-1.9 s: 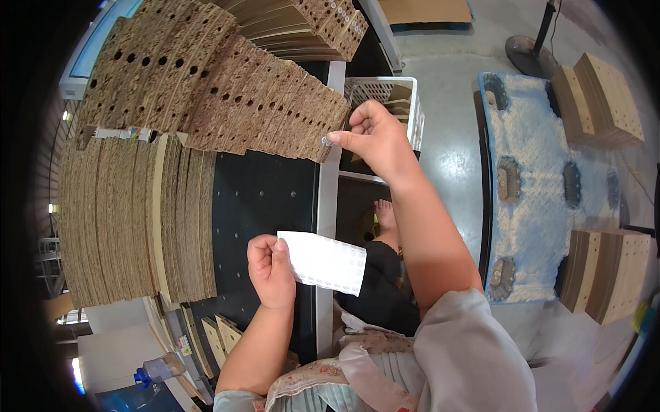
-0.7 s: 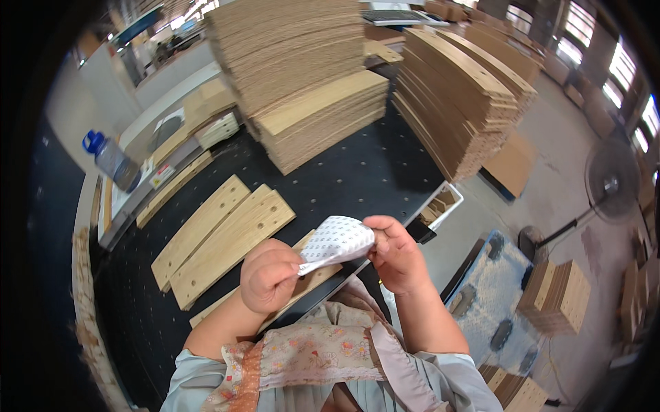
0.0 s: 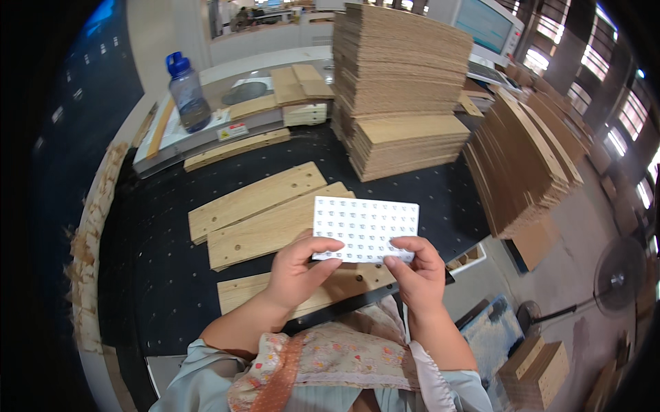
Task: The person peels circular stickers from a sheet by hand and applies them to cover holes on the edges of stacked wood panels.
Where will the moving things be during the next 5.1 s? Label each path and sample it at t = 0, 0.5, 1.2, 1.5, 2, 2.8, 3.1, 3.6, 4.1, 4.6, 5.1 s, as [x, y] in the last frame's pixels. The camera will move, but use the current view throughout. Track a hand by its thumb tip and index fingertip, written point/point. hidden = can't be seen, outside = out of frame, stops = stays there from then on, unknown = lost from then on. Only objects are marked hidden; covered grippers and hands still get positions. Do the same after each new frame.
white sticker sheet: [366, 229] [418, 242] [433, 258] [430, 256] [427, 255] [412, 235] [430, 218] [419, 222] [419, 220] [415, 217] [456, 177]
pair of drilled wood panels: [237, 149] [237, 149] [247, 160] [254, 155] [260, 162] [259, 195] stops
plain wood panel: [411, 128] [411, 128] [411, 128] [411, 128] [411, 128] [411, 128] [411, 128] [411, 129] [417, 132] [419, 132] [410, 172]
plain wood panel: hidden hidden hidden hidden hidden hidden hidden hidden [417, 141] [422, 143] [420, 182]
left hand: [340, 265]/[340, 244] [223, 188]/[216, 173] [197, 176]/[191, 176] [214, 176]/[205, 166] [228, 165]/[218, 166] [222, 204]/[214, 192] [287, 195]/[290, 169] [361, 155]/[355, 125] [371, 157]/[363, 123] [386, 158]/[379, 125] [353, 254]/[357, 212]
right hand: [385, 263]/[393, 242] [437, 252]/[441, 237] [448, 257]/[452, 245] [445, 254]/[449, 244] [443, 258]/[448, 246] [432, 249]/[438, 240] [443, 239]/[449, 230] [430, 244]/[436, 235] [431, 243]/[437, 234] [425, 243]/[429, 235] [434, 199]/[446, 178]

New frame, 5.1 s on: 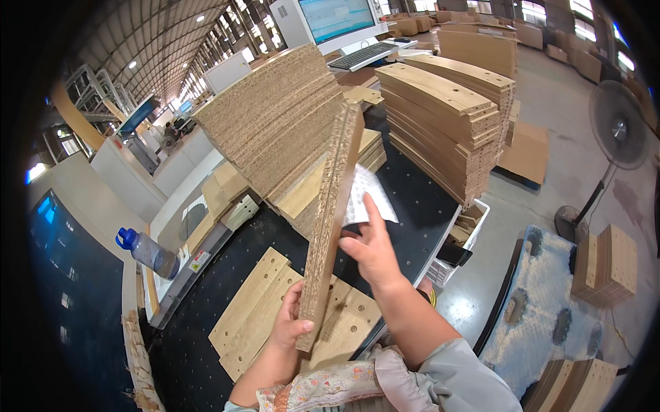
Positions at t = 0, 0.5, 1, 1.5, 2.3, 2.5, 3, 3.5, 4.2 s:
white sticker sheet: [368, 196] [353, 211] [301, 208] [289, 209] [333, 207] [329, 205] [330, 204] [289, 210] [395, 222]
plain wood panel: [325, 221] [292, 237] [268, 255] [269, 258] [278, 252] [291, 252] [297, 254] [245, 263] [201, 309]
plain wood panel: [336, 226] [328, 244] [347, 251] [335, 252] [314, 243] [316, 243] [325, 245] [282, 250] [214, 316]
left hand: [312, 323]/[309, 280] [313, 343]/[314, 299] [281, 351]/[312, 309] [276, 349]/[310, 307] [297, 340]/[299, 290] [323, 343]/[301, 289] [341, 351]/[309, 292] [290, 327]/[261, 275] [205, 340]/[192, 314]
right hand: [348, 240]/[368, 198] [328, 265]/[343, 201] [374, 251]/[336, 233] [358, 255]/[327, 227] [302, 245]/[322, 196] [301, 255]/[325, 202] [307, 264]/[330, 210] [283, 290]/[304, 219] [409, 248]/[418, 221]

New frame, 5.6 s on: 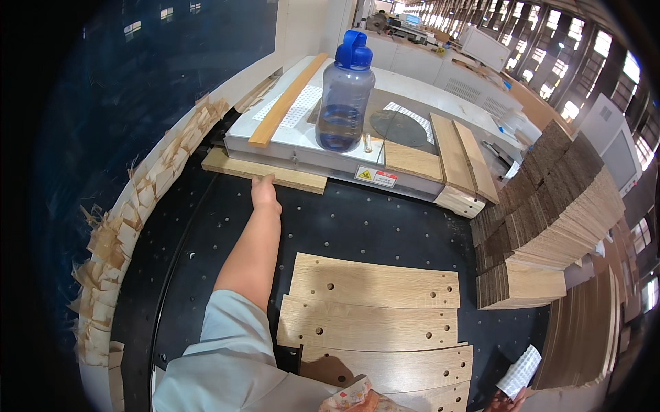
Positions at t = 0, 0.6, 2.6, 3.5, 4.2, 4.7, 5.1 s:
white sticker sheet: [520, 372] [489, 380] [520, 411] [512, 409] outside outside outside
plain wood panel: [265, 169] [268, 169] [240, 179] stops
left hand: [275, 173]/[263, 171] [282, 172]/[262, 171] outside/[517, 409] [495, 409]/[508, 406] outside outside outside
right hand: [520, 401]/[521, 388] [507, 394]/[502, 382] outside outside outside outside outside

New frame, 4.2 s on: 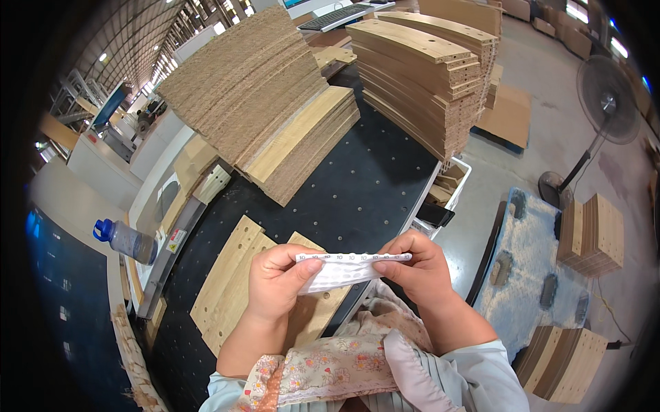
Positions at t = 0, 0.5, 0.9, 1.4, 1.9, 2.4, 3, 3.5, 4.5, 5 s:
white sticker sheet: [345, 269] [343, 276] [342, 294] [334, 295] [371, 254] [372, 237] [391, 222] [417, 211] [416, 99] [373, 115]
left hand: [317, 263]/[319, 255] [328, 279]/[337, 268] [305, 293]/[316, 280] [301, 289]/[322, 271] [341, 246]/[345, 239] [350, 223]/[352, 220] [370, 213]/[375, 206] [402, 196]/[402, 192] [420, 74]/[403, 76] [376, 72]/[366, 70]
right hand: [378, 266]/[387, 260] [371, 271]/[379, 266] [379, 271]/[384, 267] [378, 269]/[388, 266] [453, 247]/[454, 239] [425, 230]/[427, 218] [420, 214]/[419, 208] [438, 204]/[438, 199] [452, 165]/[451, 165] [450, 156]/[451, 153]

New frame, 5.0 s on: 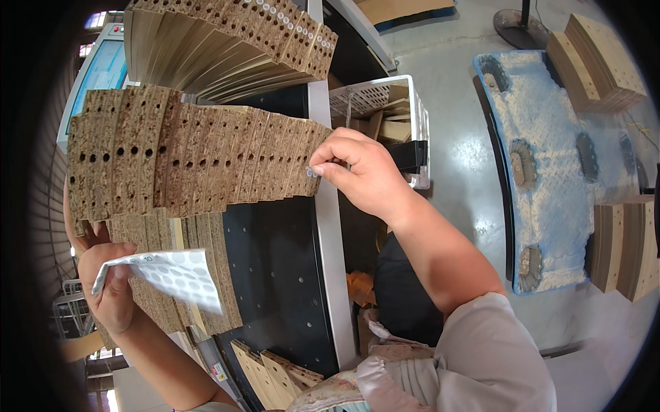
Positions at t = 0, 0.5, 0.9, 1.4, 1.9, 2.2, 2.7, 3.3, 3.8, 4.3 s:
white sticker sheet: [173, 276] [173, 270] [173, 271] [176, 277] [178, 278] [179, 276] [180, 279] [178, 278] [177, 278] [210, 325]
strip of small round stickers: [312, 172] [304, 174] [305, 171] [301, 170] [297, 170] [285, 175] [285, 174] [286, 172] [291, 173] [293, 175]
left hand: [117, 267]/[121, 252] [115, 268]/[120, 252] [116, 270]/[120, 253] [116, 271]/[121, 254] [116, 272]/[121, 256] [116, 270]/[122, 257] [116, 271]/[123, 259] [118, 268]/[123, 254] [121, 261]/[129, 250] [168, 324]/[173, 318]
right hand: [321, 168]/[319, 164] [313, 171]/[313, 168] [313, 169]/[318, 155] [311, 172]/[308, 168] [311, 172]/[314, 148] [304, 175]/[299, 165] [300, 182]/[288, 170] [295, 171]/[327, 146] [305, 165]/[341, 156] [371, 235]/[384, 245]

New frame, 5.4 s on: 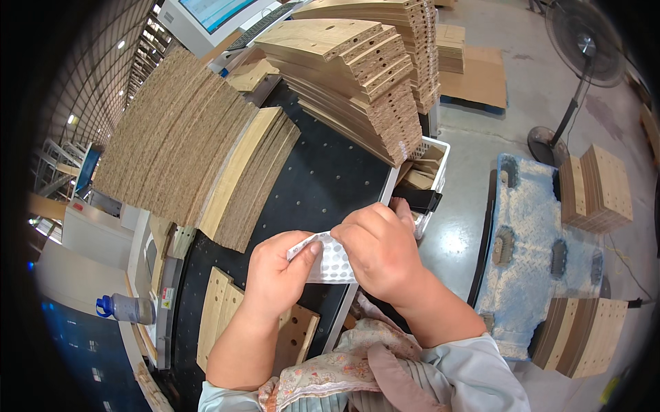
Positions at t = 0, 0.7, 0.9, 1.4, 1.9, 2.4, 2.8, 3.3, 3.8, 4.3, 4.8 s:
white sticker sheet: [328, 260] [338, 195] [332, 139] [339, 137] [345, 133] [344, 138] stops
strip of small round stickers: hidden [394, 181] [407, 164] [395, 145] [391, 145] [407, 145] [392, 143] stops
left hand: [315, 247]/[318, 245] [308, 187]/[311, 188] [300, 114]/[311, 113] [326, 108]/[312, 100] [331, 109]/[314, 103] [330, 112]/[314, 104] [329, 110]/[313, 104] [325, 111]/[313, 104] [327, 107]/[312, 106] stops
right hand: [349, 246]/[341, 232] [402, 174]/[399, 174] [410, 157]/[408, 157] [396, 147]/[397, 146] [395, 149]/[397, 147] [398, 145]/[410, 142] [395, 147]/[403, 144] [394, 147]/[403, 143] [394, 142]/[410, 138] [397, 148]/[406, 141] [396, 147]/[405, 141]

